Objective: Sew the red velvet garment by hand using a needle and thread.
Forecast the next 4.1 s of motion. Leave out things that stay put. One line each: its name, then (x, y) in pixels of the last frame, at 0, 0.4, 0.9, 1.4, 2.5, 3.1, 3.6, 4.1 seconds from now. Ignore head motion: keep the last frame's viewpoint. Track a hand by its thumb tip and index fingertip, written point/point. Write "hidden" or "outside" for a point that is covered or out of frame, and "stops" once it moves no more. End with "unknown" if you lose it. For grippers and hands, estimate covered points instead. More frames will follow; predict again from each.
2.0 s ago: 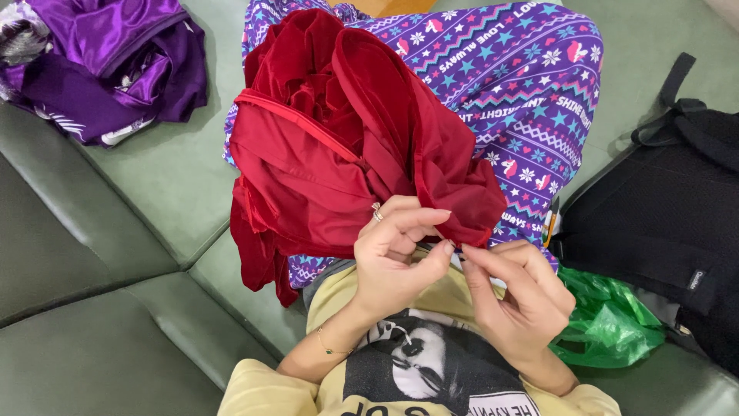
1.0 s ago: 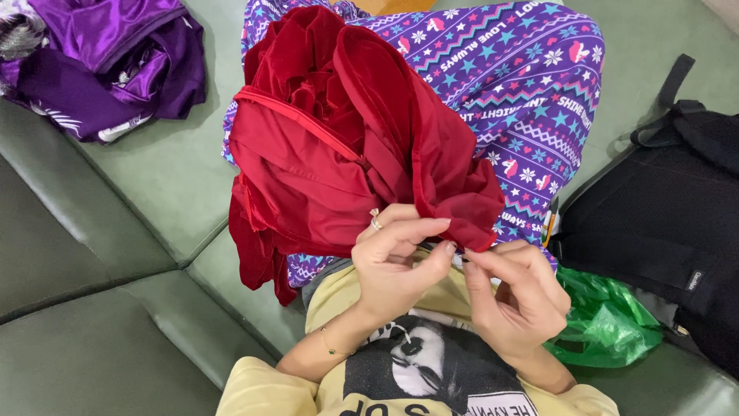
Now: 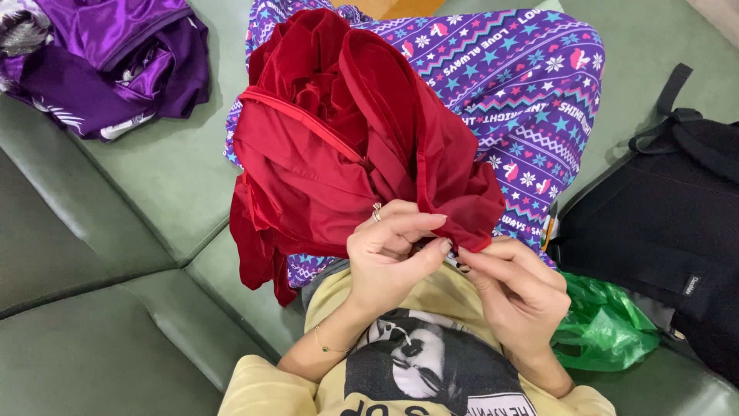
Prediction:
left hand: (447, 245)/(438, 218) (451, 250)/(446, 214) (452, 247)/(444, 211) (444, 237)/(437, 211) (447, 250)/(444, 214) (444, 243)/(440, 212) (434, 227)/(429, 214) (439, 237)/(433, 208)
right hand: (466, 260)/(464, 253) (477, 256)/(470, 256) (477, 261)/(479, 256) (474, 256)/(466, 249) (472, 253)/(466, 255) (469, 253)/(464, 245) (461, 252)/(457, 243) (466, 240)/(457, 245)

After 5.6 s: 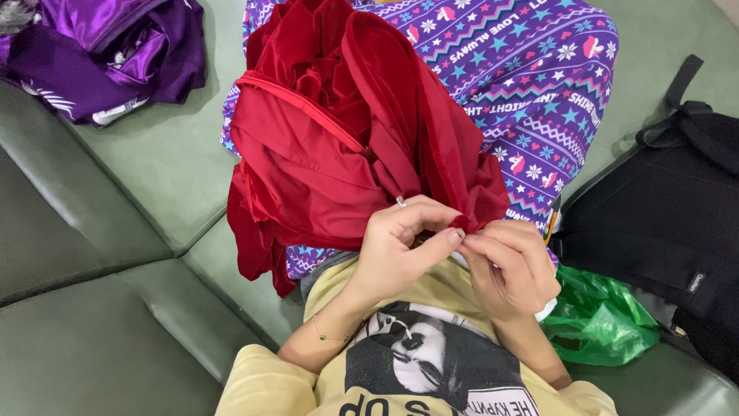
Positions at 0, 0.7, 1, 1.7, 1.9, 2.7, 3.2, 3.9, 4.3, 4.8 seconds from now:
sewing needle with thread: (463, 236) (462, 221) (461, 223) (472, 217) (491, 203) (554, 144) (570, 116) (559, 118) (559, 121) (565, 121)
left hand: (459, 233)/(461, 218) (455, 221)/(458, 213) (457, 223)/(461, 219) (457, 236)/(458, 202) (456, 234)/(459, 209) (454, 235)/(465, 218) (455, 244)/(469, 205) (447, 228)/(456, 207) (452, 234)/(460, 197) (453, 241)/(461, 205)
right hand: (458, 229)/(465, 236) (467, 218)/(473, 210) (461, 223)/(468, 215) (477, 220)/(479, 222) (502, 200)/(502, 203) (558, 143)/(558, 143) (570, 117)/(571, 120) (564, 112)/(569, 115) (564, 116)/(571, 119) (569, 116)/(573, 121)

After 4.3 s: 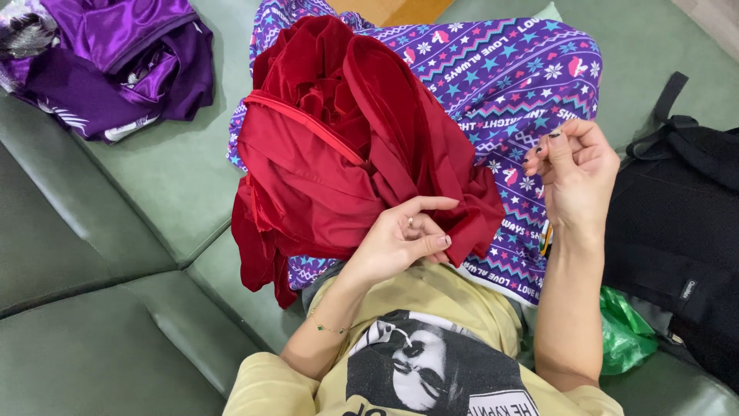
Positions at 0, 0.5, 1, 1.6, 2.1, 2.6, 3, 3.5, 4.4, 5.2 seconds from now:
sewing needle with thread: (548, 134) (554, 134) (548, 136) (526, 154) hidden hidden hidden hidden hidden hidden
left hand: (449, 241)/(456, 205) (450, 247)/(458, 213) (451, 244)/(459, 213) (452, 231)/(469, 219) (457, 238)/(457, 233) (433, 252)/(494, 240) (468, 225)/(490, 225) (473, 227)/(486, 237) (464, 226)/(499, 235) (483, 240)/(494, 235)
right hand: (553, 129)/(559, 132) (558, 129)/(562, 134) (550, 129)/(553, 136) (542, 153)/(543, 156) (563, 202)/(570, 187) (566, 197)/(578, 190) (567, 197)/(608, 186) (556, 217)/(541, 223) (476, 267)/(484, 257) (499, 194)/(510, 206)

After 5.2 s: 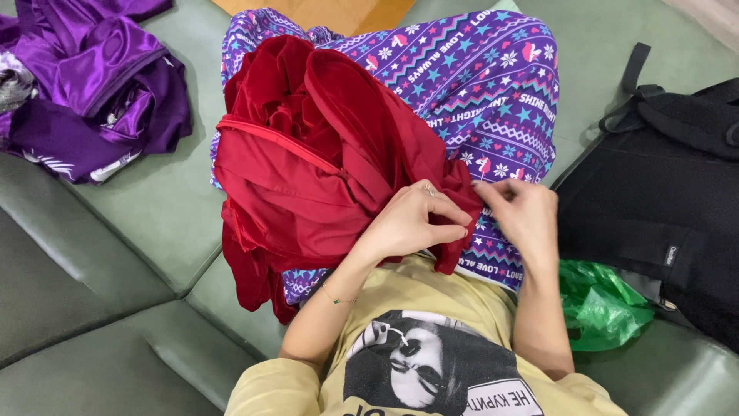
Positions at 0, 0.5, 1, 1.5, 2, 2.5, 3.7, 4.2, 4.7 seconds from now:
sewing needle with thread: hidden hidden hidden hidden hidden hidden (459, 222) (433, 233) (434, 245)
yellow and black thread snips: hidden (540, 197) (535, 205) (539, 206) (535, 216) (530, 227) stops
left hand: (460, 232)/(470, 226) (451, 204)/(455, 192) (510, 198)/(502, 177) (437, 157)/(421, 122) (462, 242)/(470, 215) (473, 225)/(473, 212) (457, 227)/(452, 229) (427, 238)/(423, 224) (430, 254)/(417, 234)
right hand: (474, 185)/(487, 195) (523, 163)/(530, 177) (533, 163)/(528, 174) (496, 183)/(493, 189) (493, 212)/(487, 210) (529, 132)/(536, 129) (461, 222)/(466, 224) outside/(628, 409) outside

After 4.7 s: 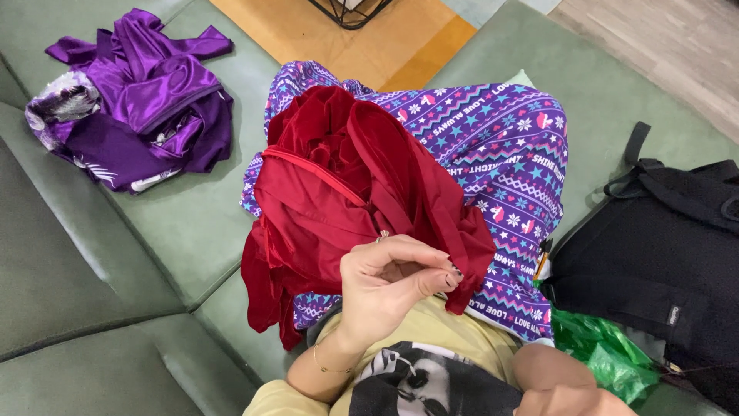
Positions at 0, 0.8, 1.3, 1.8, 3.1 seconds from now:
sewing needle with thread: (457, 273) (458, 259) (459, 262) (457, 260) (453, 255)
left hand: (454, 280)/(443, 261) (456, 270)/(448, 256) (455, 272)/(449, 259) (453, 270)/(447, 256) (453, 261)/(451, 254)
right hand: outside (544, 396)/outside unknown

